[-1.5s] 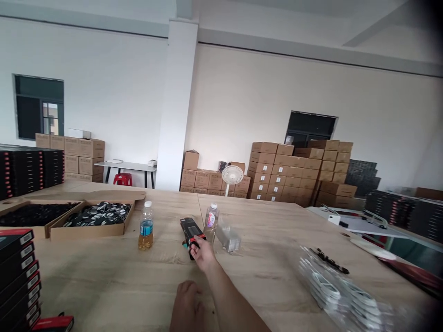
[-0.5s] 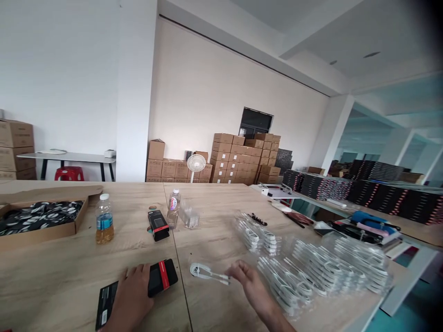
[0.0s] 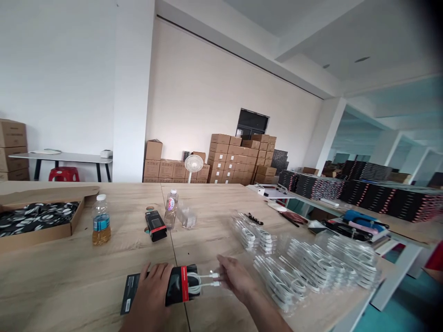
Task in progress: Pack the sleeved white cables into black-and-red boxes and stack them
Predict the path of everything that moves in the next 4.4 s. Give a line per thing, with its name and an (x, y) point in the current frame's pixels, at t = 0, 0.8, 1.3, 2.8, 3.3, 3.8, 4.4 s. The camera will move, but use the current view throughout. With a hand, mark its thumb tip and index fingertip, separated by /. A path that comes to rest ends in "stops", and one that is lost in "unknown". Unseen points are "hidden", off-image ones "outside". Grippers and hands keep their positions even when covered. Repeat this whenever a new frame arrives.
black-and-red box: (162, 287) (161, 264) (161, 261) (170, 290) (169, 287) (159, 271) outside
sleeved white cable: (202, 280) (160, 267) (158, 267) (170, 287) (170, 281) hidden hidden
left hand: (161, 300)/(174, 267) (167, 267)/(160, 248) (168, 264)/(152, 245) (161, 267)/(167, 261) (161, 269)/(168, 258) (159, 287)/(164, 252) outside
right hand: (214, 252)/(216, 264) (171, 262)/(165, 247) (169, 258)/(155, 251) (176, 262)/(176, 265) (183, 267)/(176, 264) (195, 262)/(193, 258) (193, 262)/(190, 260)

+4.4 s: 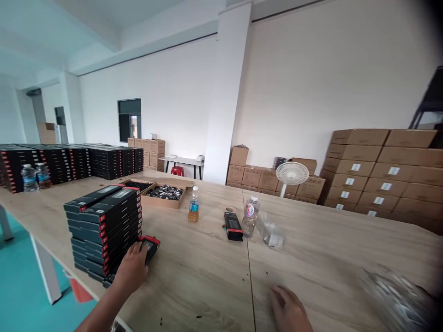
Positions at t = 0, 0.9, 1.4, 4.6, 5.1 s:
left hand: (139, 264)/(146, 246) (164, 259)/(169, 242) (222, 255)/(223, 262) unknown
right hand: (272, 291)/(268, 288) (274, 292)/(268, 288) (254, 263)/(251, 256) unknown

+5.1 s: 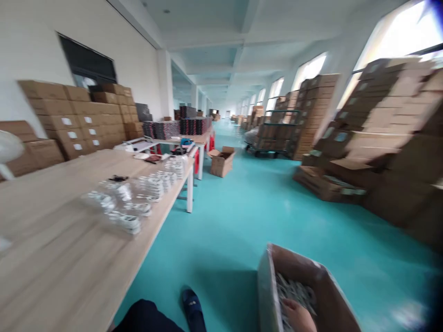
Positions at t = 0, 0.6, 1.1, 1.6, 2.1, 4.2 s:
sleeved white cable: hidden (130, 213) (78, 272) (50, 314) (38, 328) outside
right hand: (286, 300)/(284, 303) (132, 220)/(133, 219) (99, 269)/(99, 271) (74, 303)/(76, 293) (80, 300)/(52, 292) outside

